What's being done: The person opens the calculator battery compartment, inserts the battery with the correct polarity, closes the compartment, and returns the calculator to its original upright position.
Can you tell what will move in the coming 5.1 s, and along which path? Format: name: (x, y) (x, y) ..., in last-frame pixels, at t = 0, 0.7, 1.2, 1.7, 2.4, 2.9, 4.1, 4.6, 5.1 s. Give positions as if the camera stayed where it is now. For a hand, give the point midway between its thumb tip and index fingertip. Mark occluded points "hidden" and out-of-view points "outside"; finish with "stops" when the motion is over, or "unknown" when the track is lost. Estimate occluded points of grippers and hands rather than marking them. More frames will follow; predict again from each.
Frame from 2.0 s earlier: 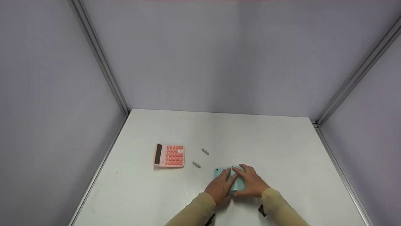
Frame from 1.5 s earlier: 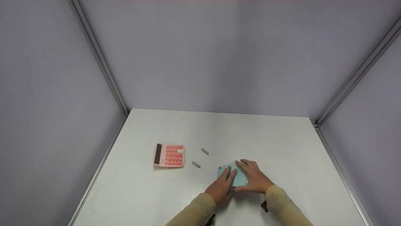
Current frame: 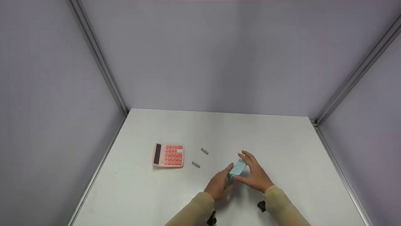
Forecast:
light blue calculator: (236, 171) (238, 176) (240, 181) (239, 178) (240, 180) (243, 179) (247, 172) (249, 167) (250, 164)
left hand: (233, 175) (231, 179) (233, 184) (230, 182) (228, 183) (230, 182) (234, 176) (237, 171) unknown
right hand: (235, 166) (236, 163) (236, 163) (240, 161) (250, 163) (252, 163) (256, 158) (258, 154) (258, 150)

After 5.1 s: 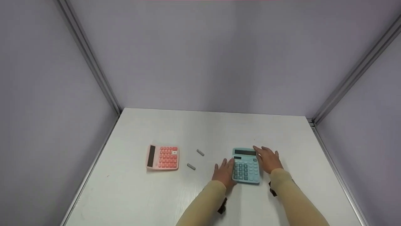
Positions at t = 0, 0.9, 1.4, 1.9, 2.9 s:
right hand: (255, 151) (257, 148) (259, 149) (259, 150) (250, 161)

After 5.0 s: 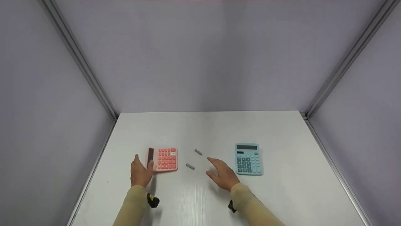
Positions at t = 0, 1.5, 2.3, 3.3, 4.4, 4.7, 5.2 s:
pink calculator: (162, 159) (161, 165) (162, 178) (175, 184) (185, 185) (190, 184) (199, 185)
left hand: (142, 158) (142, 167) (143, 175) (157, 176) (173, 182) (178, 182) (188, 182)
right hand: (206, 165) (195, 170) (189, 177) (189, 185) (195, 186) (200, 186) (208, 187)

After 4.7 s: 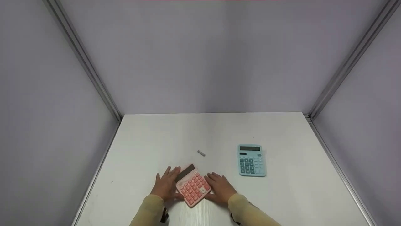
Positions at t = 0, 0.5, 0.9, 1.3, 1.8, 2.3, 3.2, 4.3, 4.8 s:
pink calculator: (192, 185) (202, 186) (209, 185) (211, 184) (213, 184) (215, 182) hidden (216, 182) (217, 182)
left hand: (181, 183) (191, 183) (198, 181) (199, 183) (205, 191) (205, 188) unknown
right hand: (203, 187) (211, 188) (219, 189) (222, 189) stops

